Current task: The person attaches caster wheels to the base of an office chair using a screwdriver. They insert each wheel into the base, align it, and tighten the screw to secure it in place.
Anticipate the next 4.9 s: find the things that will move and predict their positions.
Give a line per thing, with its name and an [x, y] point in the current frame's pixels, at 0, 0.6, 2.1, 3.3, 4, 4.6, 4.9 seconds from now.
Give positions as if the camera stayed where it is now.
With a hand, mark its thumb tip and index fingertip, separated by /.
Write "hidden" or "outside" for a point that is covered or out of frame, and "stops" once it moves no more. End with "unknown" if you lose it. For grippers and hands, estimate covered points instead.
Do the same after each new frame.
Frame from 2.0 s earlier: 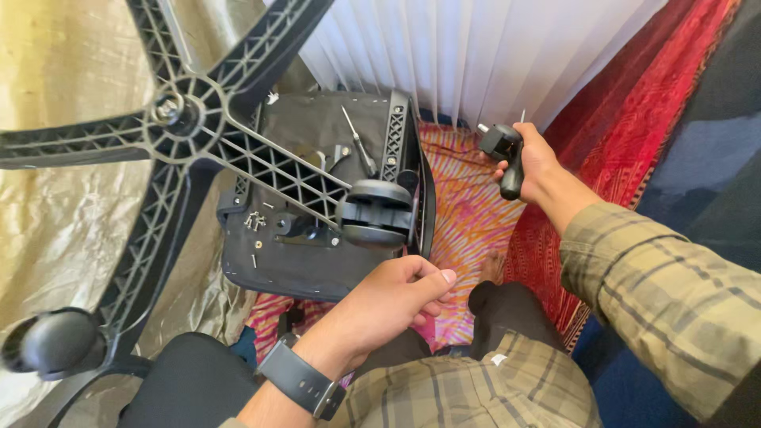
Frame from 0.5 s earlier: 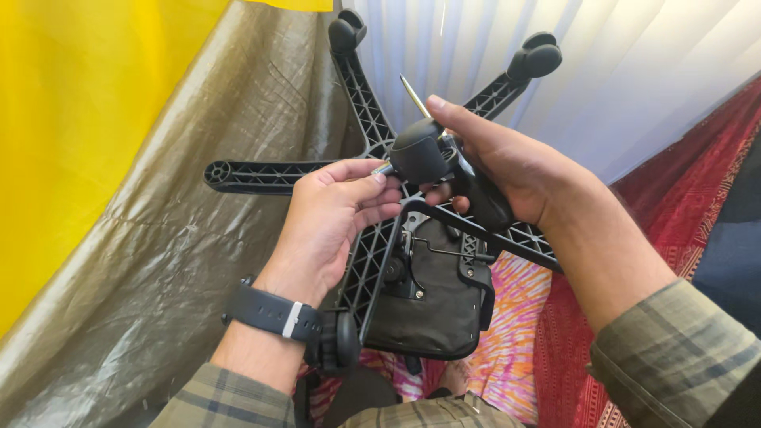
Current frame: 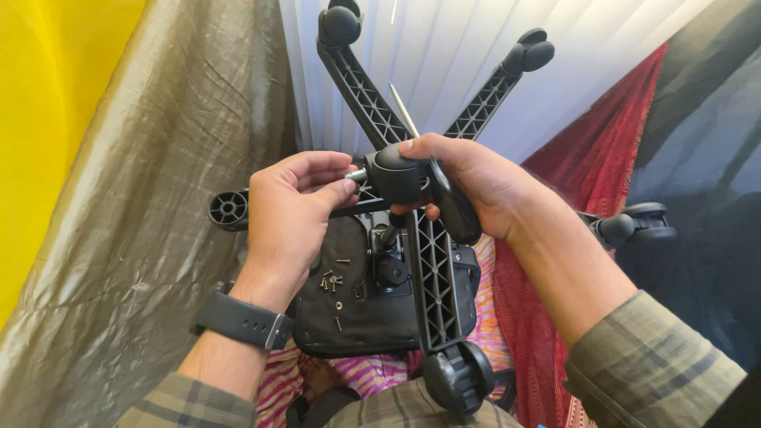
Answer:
black-handled screwdriver: [438, 178] [430, 156] [402, 108] [427, 85] [403, 115] [416, 149] [411, 144]
black caster wheel: [398, 174] [388, 152] [382, 149] [387, 138] [379, 159] [375, 130] [371, 131]
left hand: [350, 179]/[352, 161] [335, 165]/[337, 148] [355, 98]/[351, 122] [379, 94]/[391, 84] [375, 120]/[368, 120] [334, 107]/[337, 117] [331, 142]/[336, 150]
right hand: [408, 141]/[390, 162] [404, 122]/[386, 143] [373, 126]/[369, 117] [389, 116]/[405, 115] [378, 133]/[377, 136] [378, 130]/[376, 118] [364, 135]/[369, 120]

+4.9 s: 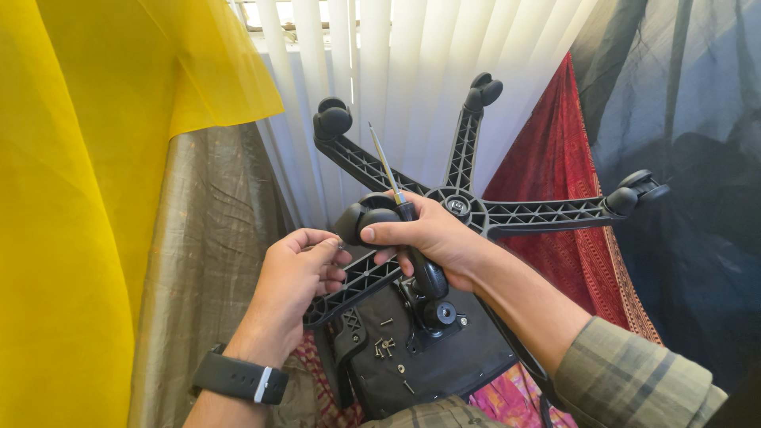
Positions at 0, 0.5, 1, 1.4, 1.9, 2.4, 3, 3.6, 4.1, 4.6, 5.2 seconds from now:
black-handled screwdriver: [409, 221] [410, 230] [350, 250] [341, 258] [387, 295] [383, 306] [372, 317] [372, 322] [374, 305] [369, 308] [381, 308]
black caster wheel: [369, 222] [376, 238] [329, 276] [327, 280] [334, 282] [336, 286] [333, 289] [336, 291] [334, 291] [328, 296] [341, 283]
black five-spoke chair base: [454, 210] [454, 210] [430, 209] [409, 210] [406, 223] [410, 230] [408, 230] [412, 230] [434, 225] [468, 235] [433, 233]
left hand: [332, 239]/[338, 243] [296, 269]/[300, 280] [293, 254]/[326, 283] [304, 264]/[331, 268] [311, 282]/[333, 284] [310, 285]/[332, 284] [308, 288]/[322, 291] [312, 290]/[331, 292] [313, 275]/[339, 294] [307, 281]/[325, 293] [321, 277]/[334, 298]
right hand: [366, 233]/[361, 209] [364, 243]/[367, 240] [317, 295]/[315, 263] [310, 314]/[304, 261] [344, 267]/[357, 282] [340, 274]/[343, 293] [337, 278]/[338, 297] [341, 280]/[342, 300] [339, 270]/[339, 286] [327, 278]/[328, 293] [346, 270]/[338, 294]

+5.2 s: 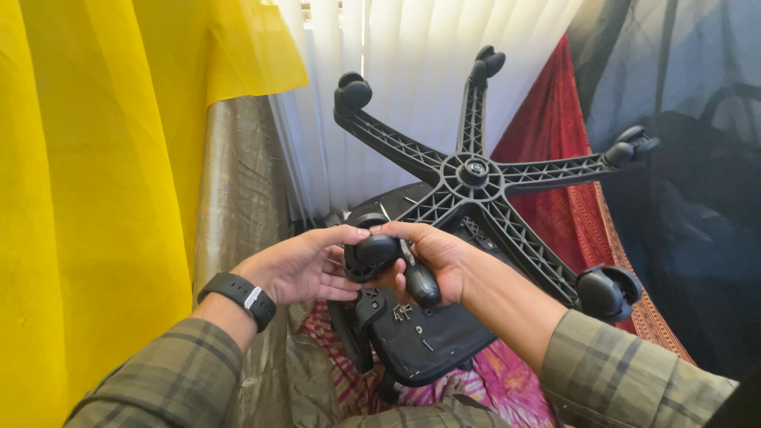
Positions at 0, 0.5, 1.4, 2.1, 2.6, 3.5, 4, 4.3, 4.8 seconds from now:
black-handled screwdriver: [411, 264] [416, 278] [410, 283] [419, 177] [404, 164] [387, 125] [403, 241] [408, 273] [404, 271]
black caster wheel: [373, 243] [381, 255] [374, 256] [370, 242] [360, 235] [366, 235] [366, 244] [357, 257] [362, 259]
black five-spoke chair base: [471, 176] [468, 187] [464, 190] [457, 189] [466, 188] [456, 187] [455, 184] [456, 183] [461, 184]
left hand: [357, 234]/[364, 261] [359, 247]/[368, 263] [355, 246]/[365, 268] [347, 240]/[368, 266] [354, 246]/[369, 257] [351, 247]/[371, 258] [347, 246]/[365, 253] [337, 232]/[357, 251] [350, 223]/[367, 247]
right hand: [380, 228]/[370, 252] [385, 239]/[379, 263] [376, 239]/[373, 273] [402, 156]/[401, 168] [384, 111]/[417, 161] [348, 105]/[373, 147] [364, 232]/[361, 224] [363, 248]/[372, 254] [359, 235]/[362, 264]

